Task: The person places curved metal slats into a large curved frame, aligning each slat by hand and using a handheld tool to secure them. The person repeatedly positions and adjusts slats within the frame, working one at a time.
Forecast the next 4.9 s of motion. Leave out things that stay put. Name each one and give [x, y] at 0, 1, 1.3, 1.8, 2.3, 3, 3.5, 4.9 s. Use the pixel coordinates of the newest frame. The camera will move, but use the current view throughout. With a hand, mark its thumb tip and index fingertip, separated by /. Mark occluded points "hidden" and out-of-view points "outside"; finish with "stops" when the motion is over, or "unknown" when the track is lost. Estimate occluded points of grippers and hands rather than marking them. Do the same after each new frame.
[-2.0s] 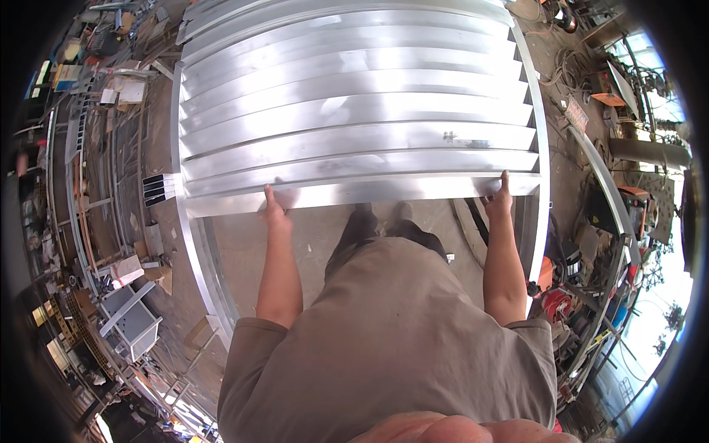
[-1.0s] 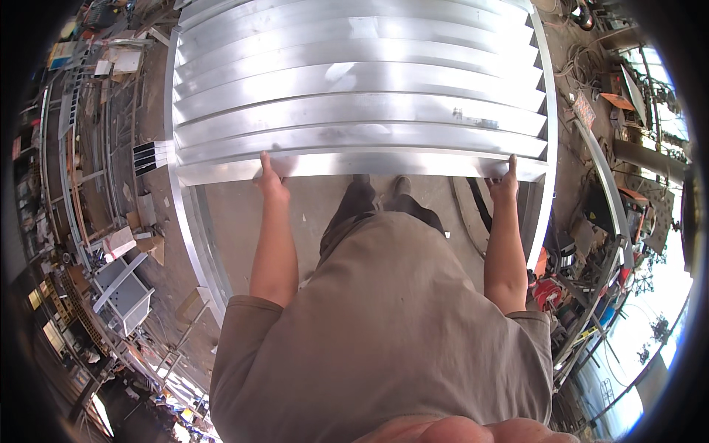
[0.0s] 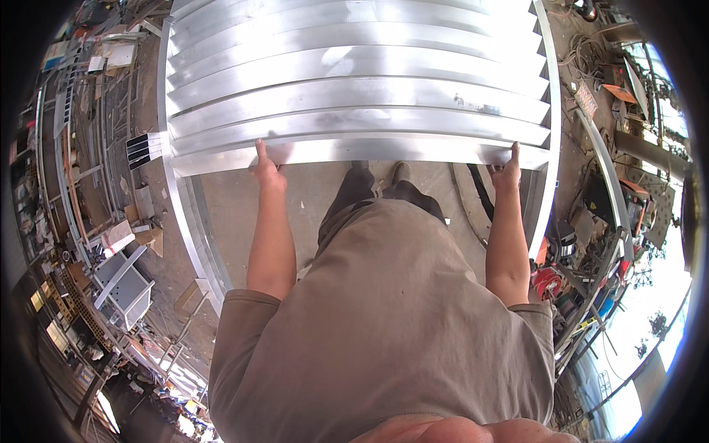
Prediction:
long silver metal slat: [363, 148] [391, 168] [387, 165] [371, 163] [366, 164] [364, 162] [362, 156] [362, 148]
left hand: [260, 139]/[255, 160] [247, 168]/[254, 168] [243, 164]/[252, 164] [241, 157]/[247, 156] [244, 155]/[244, 163] [254, 152]/[248, 171] [254, 147]/[251, 165] [260, 144]/[258, 151]
right hand: [515, 143]/[508, 149] [519, 162]/[512, 164] [520, 157]/[515, 162] [525, 158]/[515, 155] [520, 153]/[512, 159] [519, 152]/[510, 159] [517, 147]/[508, 153] [515, 139]/[512, 156]

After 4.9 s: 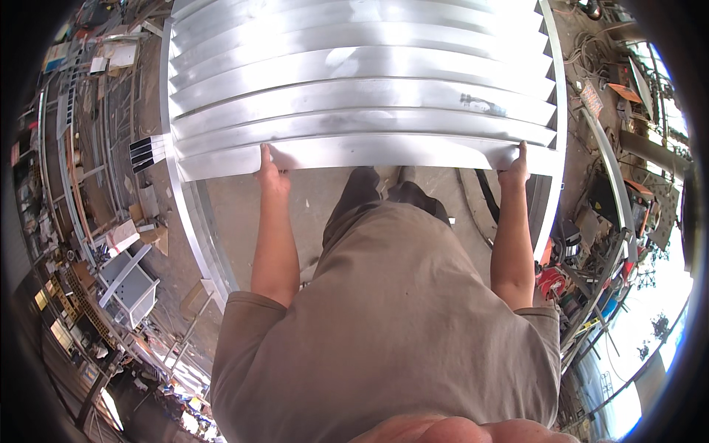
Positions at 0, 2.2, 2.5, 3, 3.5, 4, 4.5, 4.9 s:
long silver metal slat: [368, 150] [357, 154] [357, 154] [357, 154] [357, 154] [359, 150] [386, 147] [395, 145]
left hand: [265, 145]/[263, 152] [322, 66]/[302, 39] [324, 64]/[302, 34] [347, 38]/[337, 27] [286, 272]/[366, 277] [318, 171]/[306, 137] [302, 166]/[298, 134] [301, 164]/[298, 135]
right hand: [521, 141]/[518, 157] [408, 41]/[409, 26] [411, 43]/[411, 28] [410, 48]/[410, 28] [389, 120]/[390, 100] [446, 168]/[443, 170] [501, 152]/[489, 149] [501, 155]/[489, 148]

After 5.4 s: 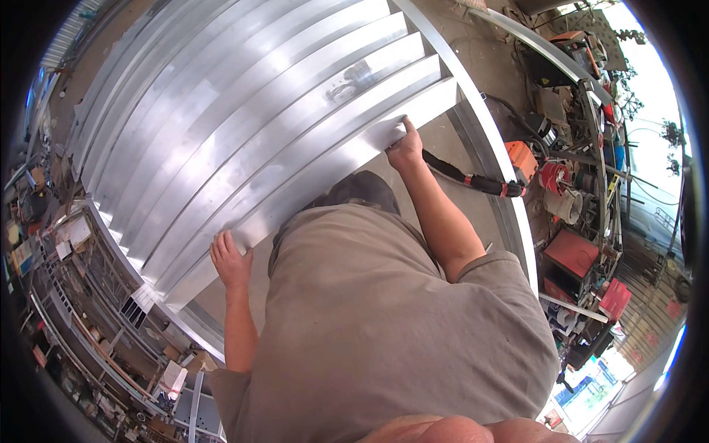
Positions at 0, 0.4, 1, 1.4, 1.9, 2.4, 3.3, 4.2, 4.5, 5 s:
long silver metal slat: [316, 176] [311, 180] [300, 195] [299, 196] [299, 197] [307, 210] [266, 128] [258, 105] [242, 117] [212, 71]
long silver metal slat: [301, 156] [301, 156] [301, 156] [301, 156] [301, 156] [301, 156] [301, 156] [301, 156] [285, 178] [293, 178]
left hand: [248, 249]/[227, 230] [249, 250]/[228, 231] [250, 251]/[233, 233] [250, 248]/[232, 232] [252, 250]/[233, 232] [252, 265]/[234, 248] [219, 184]/[195, 152] [184, 194]/[160, 170] [178, 180]/[161, 146] [150, 139]/[137, 110]
right hand: [406, 118]/[394, 119] [407, 120]/[397, 121] [410, 115]/[398, 117] [409, 117]/[396, 117] [412, 118]/[400, 119] [433, 117]/[416, 116] [440, 51]/[431, 51] [415, 86]/[426, 91] [415, 102]/[409, 107] [409, 106]/[402, 112]

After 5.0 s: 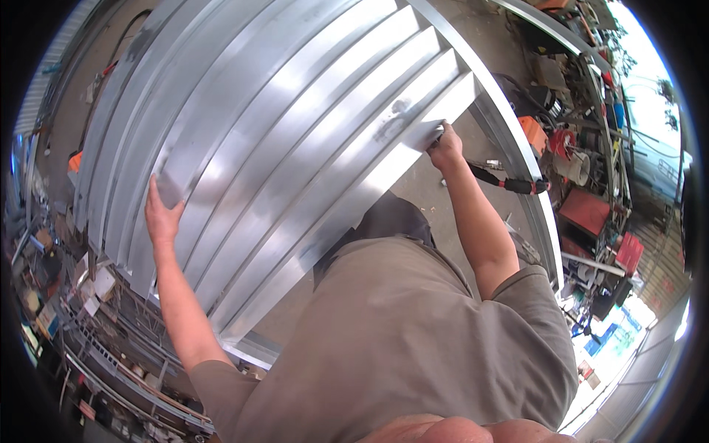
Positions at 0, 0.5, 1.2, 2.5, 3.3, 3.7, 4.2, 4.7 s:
long silver metal slat: [227, 111] [218, 135] stops
long silver metal slat: [346, 210] [334, 229] [320, 233] [320, 238] [303, 211] [293, 166] [275, 122] [273, 58]
left hand: [178, 202]/[154, 175] [270, 252]/[282, 259] [279, 270]/[288, 260] [284, 272]/[294, 260] [252, 259]/[262, 251] [209, 226]/[218, 220] [156, 159]/[167, 157] [195, 23]/[201, 25]
right hand: [444, 121]/[435, 124] [441, 120]/[428, 118] [438, 110]/[421, 107] [444, 107]/[428, 106] [434, 104]/[412, 100] [437, 101]/[434, 101] [446, 96]/[441, 101] [440, 90]/[432, 95]

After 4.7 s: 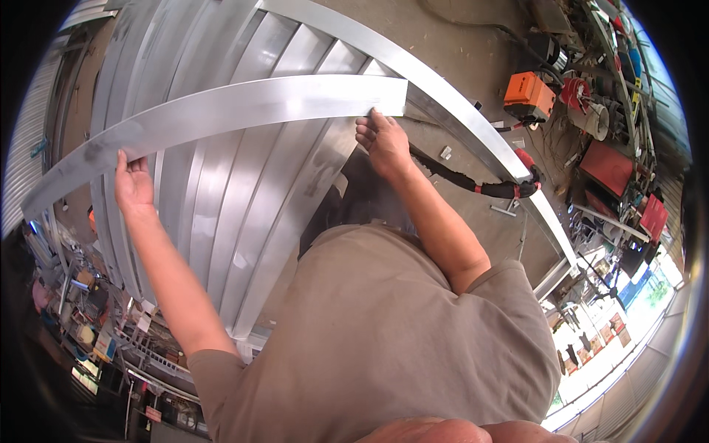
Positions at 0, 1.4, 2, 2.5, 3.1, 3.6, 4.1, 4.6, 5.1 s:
long silver metal slat: [211, 113] [221, 129] [206, 69] [215, 45] [264, 178] [220, 18] [235, 149] [247, 174] [199, 111]
left hand: [119, 151]/[126, 143] [125, 183]/[133, 173] [96, 100]/[104, 91] [89, 63]/[96, 57] [182, 240]/[189, 228] [102, 15]/[110, 12] [135, 214]/[142, 201] [164, 234]/[171, 220] [78, 169]/[85, 140]
right hand: [375, 110]/[368, 115] [375, 112]/[369, 117] [366, 103]/[354, 108] [360, 100]/[350, 105] [386, 118]/[379, 127] [359, 93]/[346, 101] [377, 117]/[369, 124] [382, 113]/[372, 119] [374, 112]/[361, 111]

